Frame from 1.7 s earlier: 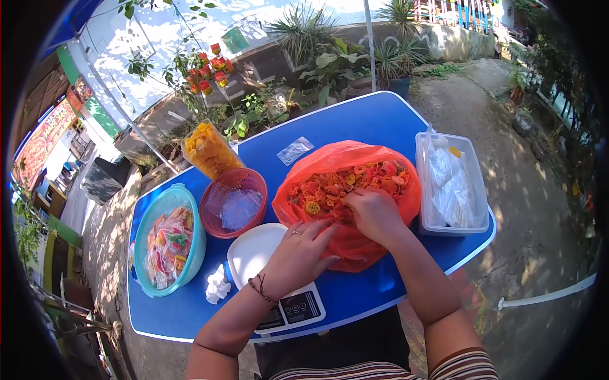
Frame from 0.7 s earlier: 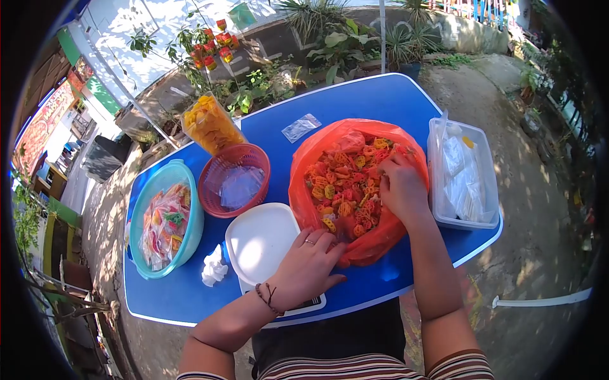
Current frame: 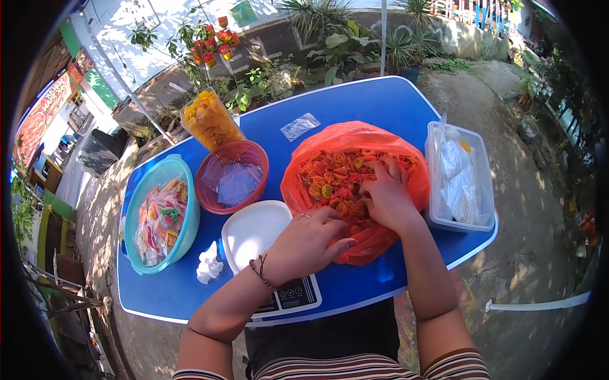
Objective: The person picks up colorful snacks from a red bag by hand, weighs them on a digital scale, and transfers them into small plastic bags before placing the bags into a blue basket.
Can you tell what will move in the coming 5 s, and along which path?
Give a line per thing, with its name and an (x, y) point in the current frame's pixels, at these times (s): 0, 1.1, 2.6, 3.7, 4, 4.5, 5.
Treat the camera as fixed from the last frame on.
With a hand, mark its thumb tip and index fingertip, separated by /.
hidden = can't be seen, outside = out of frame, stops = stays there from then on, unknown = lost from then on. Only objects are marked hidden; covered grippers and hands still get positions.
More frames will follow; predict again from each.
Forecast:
short yellow snack: hidden (330, 191) (334, 181) (265, 249) stops
left hand: (348, 246)/(343, 225) (321, 189)/(321, 194) (335, 195)/(330, 177) (265, 244)/(270, 234) (308, 222)/(317, 213) (327, 197)/(338, 178) (332, 199)/(338, 181)
right hand: (370, 201)/(365, 195) (333, 210)/(327, 188) (360, 191)/(352, 184) (290, 243)/(276, 230) (375, 170)/(371, 153) (375, 188)/(372, 176) (373, 189)/(367, 179)

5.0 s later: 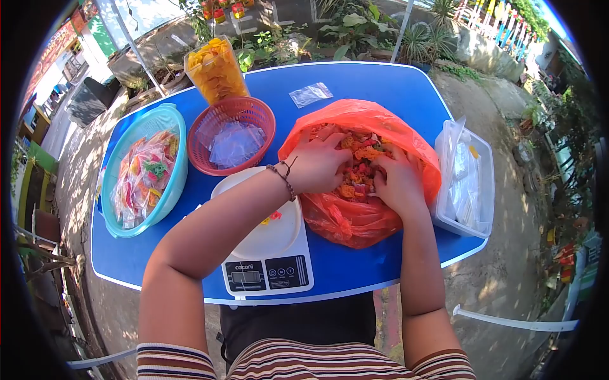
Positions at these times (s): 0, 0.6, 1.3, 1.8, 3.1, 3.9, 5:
left hand: (338, 176)/(346, 159) (329, 170)/(333, 156) (325, 170)/(327, 155) (316, 163)/(319, 157) (341, 153)/(347, 145) (349, 185)/(361, 179) (260, 214)/(263, 206)
right hand: (381, 174)/(376, 162) (369, 174)/(359, 163) (381, 165)/(384, 161) (358, 182)/(360, 175) (366, 161)/(363, 154) (383, 157)/(378, 150) (305, 217)/(300, 210)

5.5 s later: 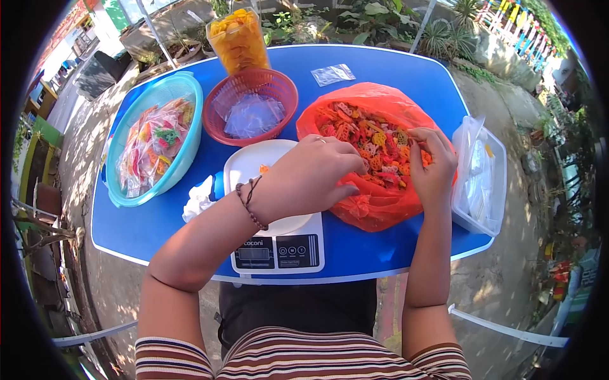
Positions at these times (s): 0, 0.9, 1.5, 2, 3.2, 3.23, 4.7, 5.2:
left hand: (350, 193)/(358, 174) (356, 237)/(366, 206) (370, 182)/(367, 168) (356, 175)/(359, 154) (340, 200)/(351, 187) (348, 198)/(359, 186) (389, 87)/(381, 76) (381, 118)/(381, 108)
right hand: (414, 142)/(411, 134) (417, 146)/(415, 136) (409, 149)/(408, 143) (396, 163)/(394, 155) (402, 152)/(401, 146) (408, 154)/(407, 148) (384, 140)/(387, 125) (423, 137)/(429, 123)

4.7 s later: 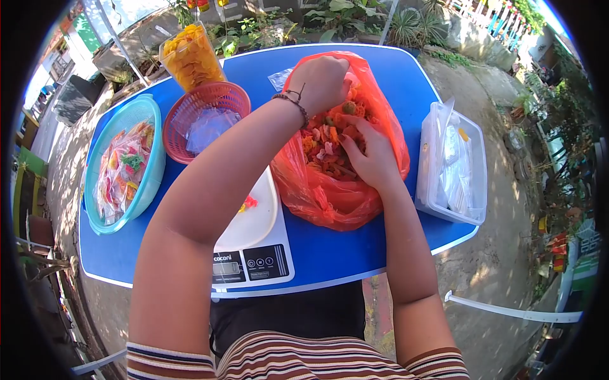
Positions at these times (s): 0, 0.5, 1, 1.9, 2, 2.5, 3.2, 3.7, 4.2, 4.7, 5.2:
red plastic bag of snacks: (341, 144) (343, 145) (339, 144) (347, 135) (352, 127) (347, 120) (342, 137) (337, 139) stops
long yellow snack: hidden hidden hidden hidden hidden hidden hidden hidden hidden (338, 133) (322, 128)
left hand: (346, 82)/(336, 72) (343, 116)/(342, 105) (306, 114)/(314, 105) (329, 107)/(341, 87) (338, 109)/(346, 89) (328, 100)/(327, 78) (330, 102)/(345, 87) (335, 111)/(335, 98) (319, 134)/(329, 122) (301, 152)/(315, 136) (278, 171)/(285, 140)
right hand: (345, 139)/(347, 122) (388, 130)/(394, 115) (346, 138)/(351, 119) (390, 125)/(399, 107) (393, 124)/(404, 105) (396, 124)/(404, 109) (365, 120)/(359, 95) (355, 117)/(351, 99) (360, 143)/(347, 115) (356, 142)/(348, 126) (335, 143)/(333, 128)

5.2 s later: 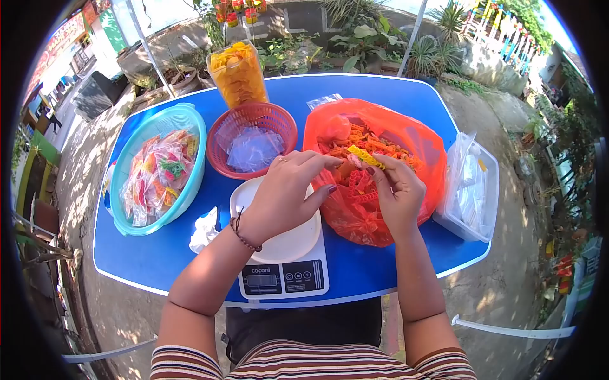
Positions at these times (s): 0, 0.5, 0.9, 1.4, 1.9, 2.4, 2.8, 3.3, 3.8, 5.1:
short red snack: (294, 218) (294, 218) (294, 218) (288, 213) (281, 207) (274, 202) (268, 202) (277, 198) (288, 198) (293, 198)
long yellow snack: (365, 157) (329, 153) (267, 197) (259, 209) (247, 211) (252, 204) (245, 202) (240, 195) (242, 195) (253, 215)
long red snack: hidden hidden (223, 221) (223, 221) (244, 219) (236, 213) (229, 213) (227, 206) (231, 206) (255, 226)
left hand: (328, 192)/(336, 166) (248, 189)/(249, 172) (237, 187)/(240, 171) (240, 199)/(244, 177) (258, 219)/(259, 205) (256, 216)/(259, 202) (251, 211)/(252, 198) (246, 203)/(247, 191) (247, 204)/(248, 192) (241, 190)/(242, 182)
right hand: (375, 171)/(375, 157) (346, 167)/(345, 153) (283, 205)/(280, 192) (281, 212)/(275, 204) (295, 215)/(282, 209) (288, 209)/(280, 202) (281, 227)/(272, 218) (285, 218)/(273, 206) (300, 204)/(290, 192) (247, 156)/(254, 147)

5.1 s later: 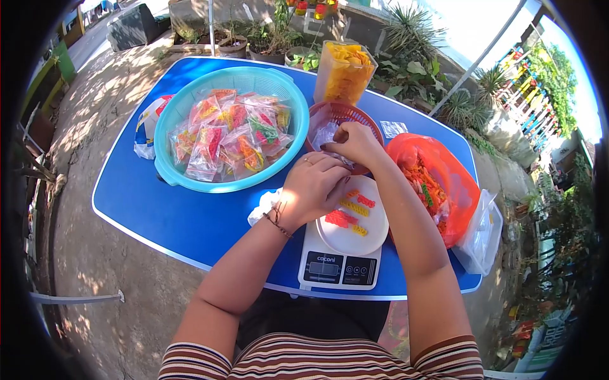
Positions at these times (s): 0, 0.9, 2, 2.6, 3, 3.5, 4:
long yellow snack: (355, 208) (355, 208) (386, 194) (379, 199) (354, 209) (354, 198) (342, 180)
long red snack: (346, 217) (346, 217) (346, 217) (346, 217) (346, 217) (346, 217) (351, 203)
small clear zip bag: (333, 152) (342, 169) (352, 199) (363, 203) (360, 202) (362, 185) (347, 168)
left hand: (341, 181)/(347, 174) (340, 158)/(352, 150) (359, 205)/(357, 198) (365, 202)/(364, 205) (359, 193)/(364, 191) (354, 184)/(359, 182) (344, 162)/(347, 163)
right hand: (332, 149)/(337, 143) (367, 204)/(360, 187) (404, 194)/(401, 188) (388, 200)/(395, 192) (358, 221)/(363, 207) (370, 207)/(378, 194) (357, 210)/(358, 201)

